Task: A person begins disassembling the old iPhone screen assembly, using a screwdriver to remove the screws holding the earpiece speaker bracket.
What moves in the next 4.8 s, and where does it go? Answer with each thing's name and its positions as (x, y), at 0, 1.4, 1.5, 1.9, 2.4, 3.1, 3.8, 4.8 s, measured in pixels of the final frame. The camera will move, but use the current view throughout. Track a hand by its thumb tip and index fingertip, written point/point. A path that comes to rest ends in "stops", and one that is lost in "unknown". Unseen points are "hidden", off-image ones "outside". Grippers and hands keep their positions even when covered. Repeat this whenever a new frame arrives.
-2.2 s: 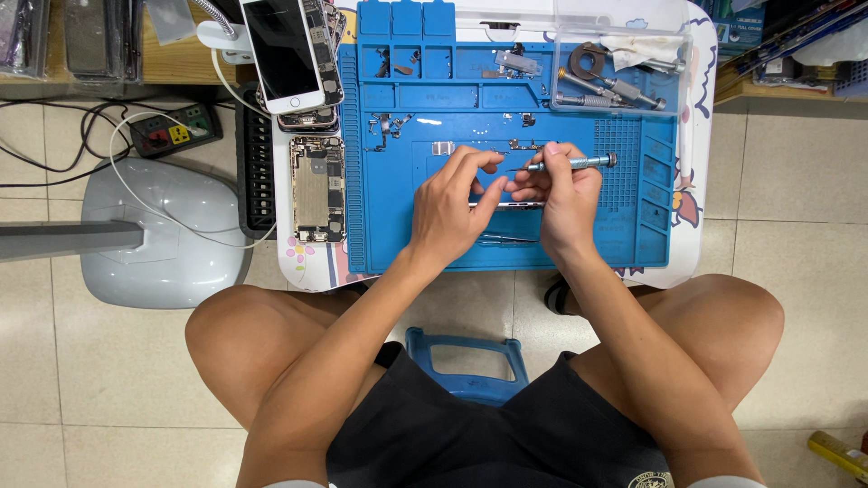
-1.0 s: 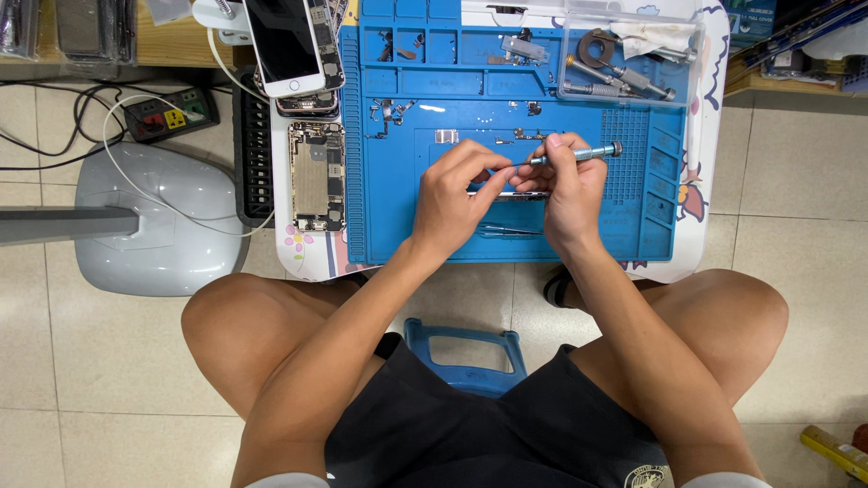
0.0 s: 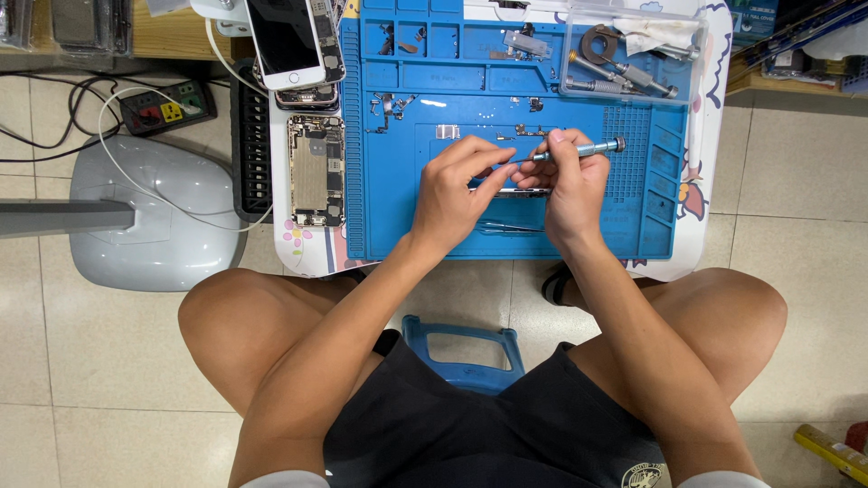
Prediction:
blue metal precision screwdriver: (575, 152) (576, 152) (577, 152) (564, 142) (561, 165) (515, 178) (509, 179) hidden
opened iPhone screen assembly: (513, 191) (508, 192) (506, 192) (501, 188) (495, 185) (483, 185) stops
left hand: (511, 165)/(518, 152) (500, 164)/(505, 156) (491, 196)/(499, 170) (464, 202)/(483, 187) (464, 197)/(478, 184) (466, 195)/(480, 182) (467, 196)/(481, 181) (465, 194)/(474, 189)
right hand: (556, 136)/(542, 155) (563, 131)/(548, 152) (564, 131)/(548, 152) (581, 134)/(556, 135) (581, 153)/(547, 160) (492, 174)/(499, 183) (489, 175)/(495, 185) (482, 176)/(483, 171)

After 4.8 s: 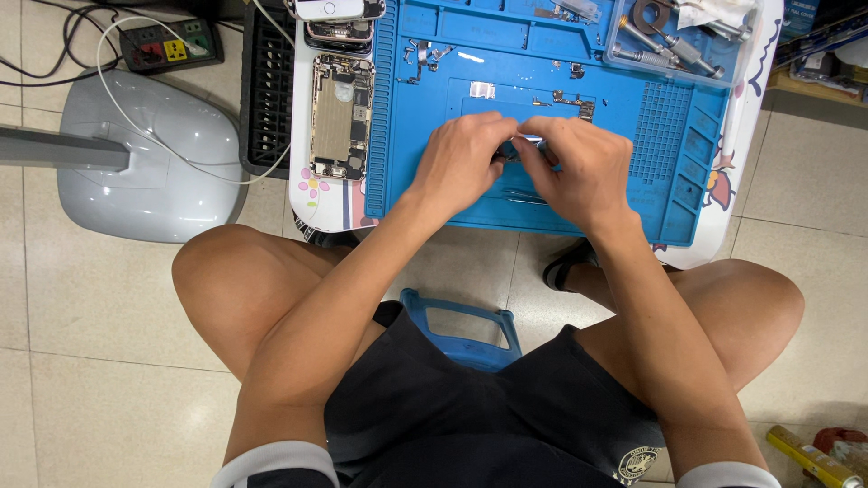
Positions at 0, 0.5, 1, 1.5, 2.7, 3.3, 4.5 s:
right hand: (520, 135)/(523, 130) (527, 135)/(526, 134) (531, 129)/(525, 124) (537, 130)/(525, 122) (531, 131)/(523, 125) (513, 126)/(519, 114) (513, 126)/(518, 117)

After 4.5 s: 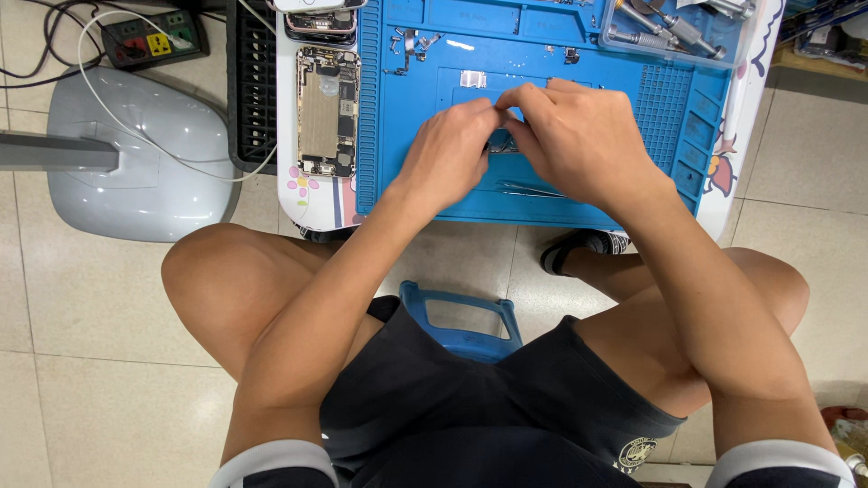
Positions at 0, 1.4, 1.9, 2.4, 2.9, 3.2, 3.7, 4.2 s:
blue metal precision screwdriver: hidden (612, 122) (678, 108) (671, 95) (668, 90) (662, 61) (608, 39) (608, 35)
opened iPhone screen assembly: (505, 141) (522, 139) (525, 141) (526, 142) (525, 141) (533, 140) stops
left hand: (474, 146)/(495, 134) (481, 146)/(506, 132) (479, 151)/(506, 131) (470, 157)/(507, 134) (472, 146)/(509, 131) stops
right hand: (507, 116)/(512, 106) (586, 114)/(617, 83) (679, 86)/(698, 105) (689, 79)/(651, 82) (655, 74)/(636, 64) (656, 49)/(634, 42) (588, 35)/(593, 22) (586, 30)/(590, 17)

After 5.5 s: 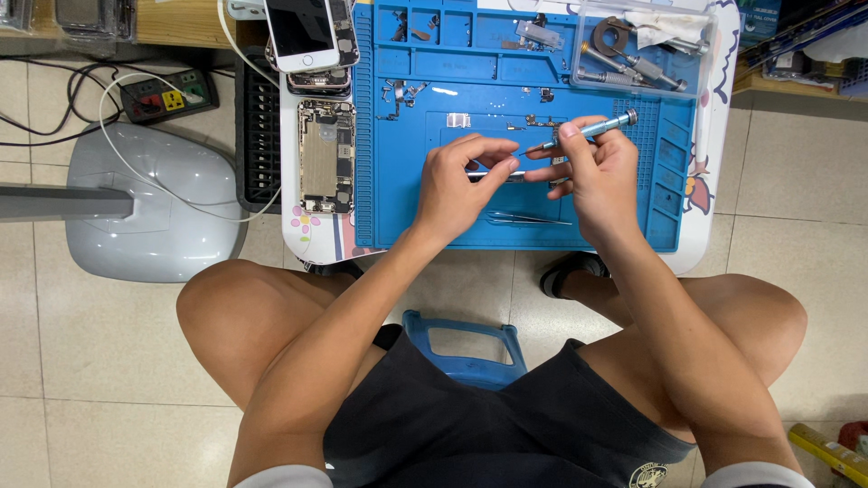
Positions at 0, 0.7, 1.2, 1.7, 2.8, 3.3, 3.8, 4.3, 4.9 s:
blue metal precision screwdriver: (580, 133) (580, 134) (578, 135) (579, 135) (578, 135) (576, 129) (546, 149) (517, 146) (512, 146)
opened iPhone screen assembly: (513, 176) (517, 176) (517, 175) (517, 176) (517, 174) (498, 173) (498, 170) (489, 170) (487, 168)
left hand: (515, 163)/(521, 150) (516, 164)/(523, 155) (514, 163)/(518, 157) (516, 164)/(517, 158) (518, 166)/(518, 156) (465, 187)/(486, 169) (464, 183)/(488, 158) (465, 182)/(489, 153) (464, 182)/(491, 148)
right hand: (567, 127)/(561, 135) (558, 134)/(553, 138) (557, 135)/(553, 138) (557, 136)/(553, 139) (560, 131)/(555, 135) (559, 126)/(554, 136) (542, 143)/(540, 143) (503, 147)/(507, 155) (496, 148)/(501, 155)

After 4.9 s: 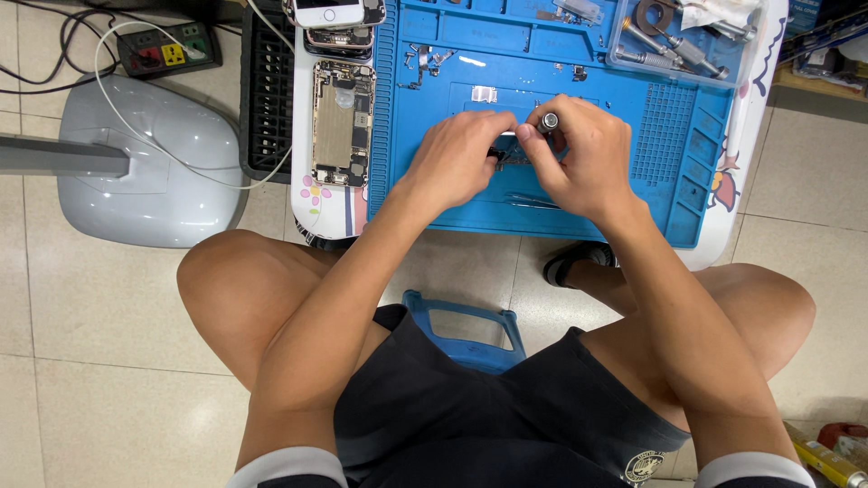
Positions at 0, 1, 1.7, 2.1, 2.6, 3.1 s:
left hand: (486, 161)/(518, 126) (489, 161)/(506, 140) (486, 158)/(503, 142) (490, 158)/(496, 146) (492, 158)/(496, 144) (482, 158)/(506, 138)
right hand: (527, 126)/(532, 134) (523, 127)/(533, 135) (525, 123)/(516, 121) stops

